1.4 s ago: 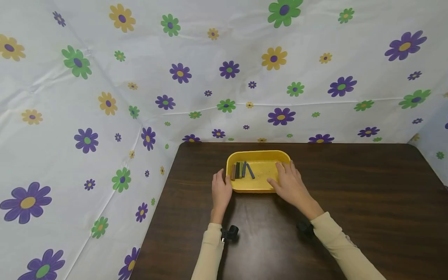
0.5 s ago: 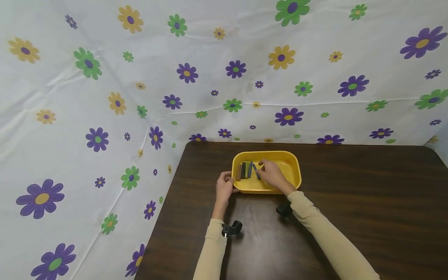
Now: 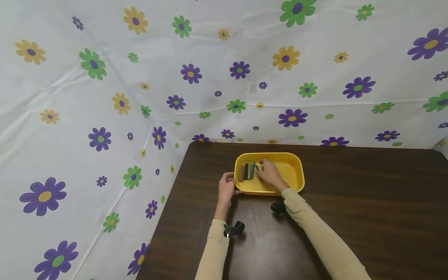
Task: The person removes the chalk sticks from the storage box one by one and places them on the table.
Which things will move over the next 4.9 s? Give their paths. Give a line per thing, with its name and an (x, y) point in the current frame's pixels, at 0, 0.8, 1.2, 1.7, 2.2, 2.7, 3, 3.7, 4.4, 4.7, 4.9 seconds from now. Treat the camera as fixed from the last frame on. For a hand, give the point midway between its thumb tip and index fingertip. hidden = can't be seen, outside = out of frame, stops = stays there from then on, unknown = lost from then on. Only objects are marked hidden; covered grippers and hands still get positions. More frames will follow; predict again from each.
blue chalk stick: (258, 170) (258, 168) (258, 171) (266, 167) (287, 161) (305, 160) (314, 164) (324, 175) stops
right hand: (258, 168) (258, 169) (257, 168) (265, 162) (287, 155) (307, 154) (316, 159) (328, 170) (327, 174) (329, 170) (328, 165)

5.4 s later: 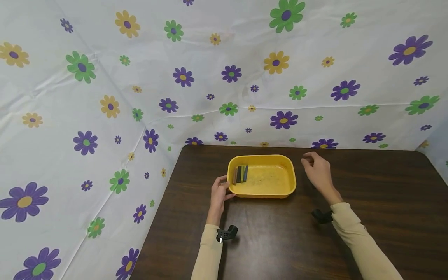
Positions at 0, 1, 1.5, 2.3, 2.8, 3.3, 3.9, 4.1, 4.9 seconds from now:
right hand: (305, 158) (282, 163) (274, 164) (257, 171) (249, 172) (247, 170) stops

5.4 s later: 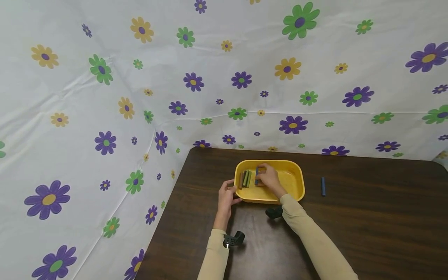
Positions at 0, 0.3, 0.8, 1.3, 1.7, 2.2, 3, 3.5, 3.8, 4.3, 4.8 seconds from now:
blue chalk stick: (257, 177) (261, 173) (281, 169) (297, 169) (310, 174) (325, 181) (329, 185) stops
right hand: (257, 172) (262, 169) (282, 164) (299, 165) (313, 169) (328, 176) (333, 181) (332, 182) (330, 181) (330, 177) (326, 168)

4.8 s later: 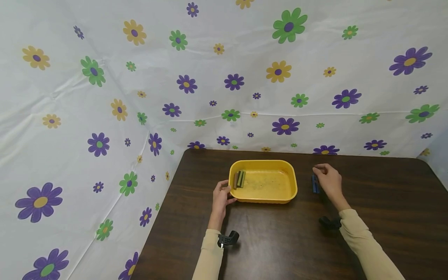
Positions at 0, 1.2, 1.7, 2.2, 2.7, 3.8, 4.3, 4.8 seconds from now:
right hand: (317, 168) (285, 158) (274, 163) (260, 168) (252, 171) (241, 172) (239, 172) (237, 173)

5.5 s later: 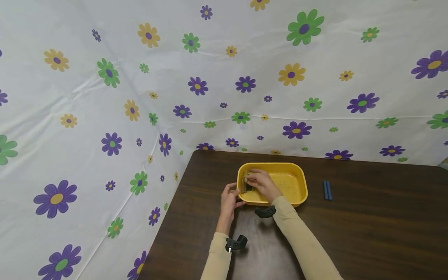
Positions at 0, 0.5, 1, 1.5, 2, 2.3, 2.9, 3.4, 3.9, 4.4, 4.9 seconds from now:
olive green chalk stick: (246, 178) (249, 175) (262, 172) (279, 170) (294, 169) (305, 171) (326, 178) (337, 185) (336, 189) (333, 191) (332, 190)
right hand: (248, 174) (251, 171) (264, 169) (281, 165) (295, 165) (307, 167) (330, 174) (340, 181) (337, 185) (342, 187) (338, 188)

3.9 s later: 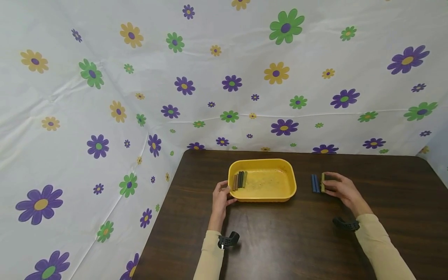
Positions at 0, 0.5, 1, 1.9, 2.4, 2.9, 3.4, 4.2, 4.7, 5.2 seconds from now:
right hand: (323, 178) (328, 180) (325, 181) (312, 164) (300, 162) (285, 164) (276, 164) (265, 170) (256, 175) (248, 177)

